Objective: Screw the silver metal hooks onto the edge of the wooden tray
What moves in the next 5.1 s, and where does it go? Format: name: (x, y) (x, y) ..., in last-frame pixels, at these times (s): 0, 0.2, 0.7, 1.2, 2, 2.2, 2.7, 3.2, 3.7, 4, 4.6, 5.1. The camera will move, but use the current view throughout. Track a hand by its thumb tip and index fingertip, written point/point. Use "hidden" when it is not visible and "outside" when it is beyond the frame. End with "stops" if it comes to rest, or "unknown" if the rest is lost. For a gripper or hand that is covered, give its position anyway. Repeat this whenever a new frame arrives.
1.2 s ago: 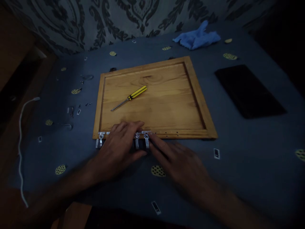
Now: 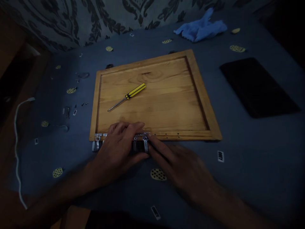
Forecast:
left hand: (146, 150)/(145, 126) (144, 150)/(145, 127) (142, 149)/(143, 128) (142, 149)/(143, 129) (141, 148)/(144, 129) (142, 148)/(144, 129) (142, 148)/(144, 130) (132, 143)/(129, 120) (134, 150)/(137, 128) (135, 148)/(136, 126) (140, 153)/(137, 127) (145, 148)/(147, 129)

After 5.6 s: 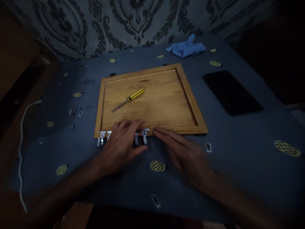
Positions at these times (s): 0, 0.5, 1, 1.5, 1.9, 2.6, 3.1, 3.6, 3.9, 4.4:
right hand: (169, 142)/(151, 131) (166, 148)/(145, 136) (165, 147)/(145, 139) (170, 141)/(154, 134) (167, 143)/(152, 139) (161, 147)/(144, 139) (162, 145)/(144, 139) (161, 146)/(147, 142) (166, 147)/(156, 151) (165, 148)/(155, 150)

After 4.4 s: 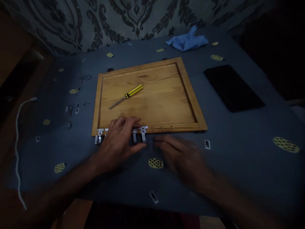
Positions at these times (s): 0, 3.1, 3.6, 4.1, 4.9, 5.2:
silver metal hook: (143, 134) hidden hidden (149, 131) (145, 134) (134, 149)

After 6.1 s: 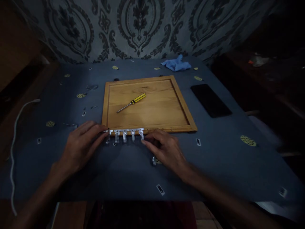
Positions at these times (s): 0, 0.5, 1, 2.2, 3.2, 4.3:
silver metal hook: hidden hidden hidden (155, 139) (149, 134) (149, 135)
left hand: (106, 133)/(108, 132) (114, 135)/(118, 136) (154, 154)/(149, 161) (151, 144)/(156, 125) (146, 140)/(149, 123) (147, 142)/(147, 121)
right hand: (142, 139)/(143, 140) (143, 139)/(143, 144) (153, 145)/(145, 147) (153, 141)/(150, 144) (157, 141)/(147, 137) (157, 142)/(147, 138)

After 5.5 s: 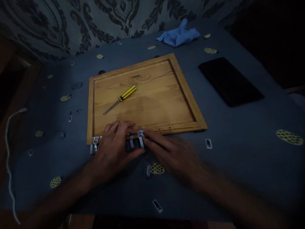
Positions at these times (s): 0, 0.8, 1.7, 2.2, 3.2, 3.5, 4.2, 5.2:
left hand: (138, 145)/(136, 130) (138, 145)/(136, 132) (138, 145)/(136, 132) (139, 145)/(137, 132) (138, 144)/(137, 134) (139, 145)/(137, 133) (138, 148)/(136, 123) (139, 148)/(141, 126)
right hand: (155, 145)/(140, 140) (156, 146)/(141, 138) (154, 146)/(141, 140) (155, 147)/(142, 139) (148, 144)/(141, 143) (147, 143)/(140, 143) (155, 147)/(141, 143) (157, 148)/(142, 143)

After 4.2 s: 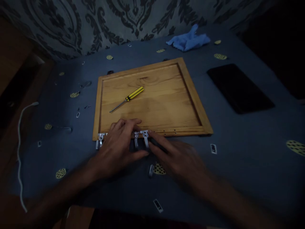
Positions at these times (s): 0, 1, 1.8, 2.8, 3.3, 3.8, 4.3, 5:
silver metal hook: (146, 139) (146, 138) (146, 138) (146, 139) (147, 138) (150, 133) (152, 133) (150, 136)
left hand: (142, 147)/(142, 123) (143, 147)/(146, 126) (143, 146)/(143, 125) (142, 145)/(142, 128) (146, 148)/(143, 127) (148, 149)/(144, 128) (81, 107)/(82, 104) (79, 111)/(80, 111)
right hand: (159, 148)/(145, 143) (161, 149)/(147, 143) (162, 148)/(148, 141) (160, 149)/(145, 143) (162, 151)/(145, 143) (165, 145)/(147, 142) stops

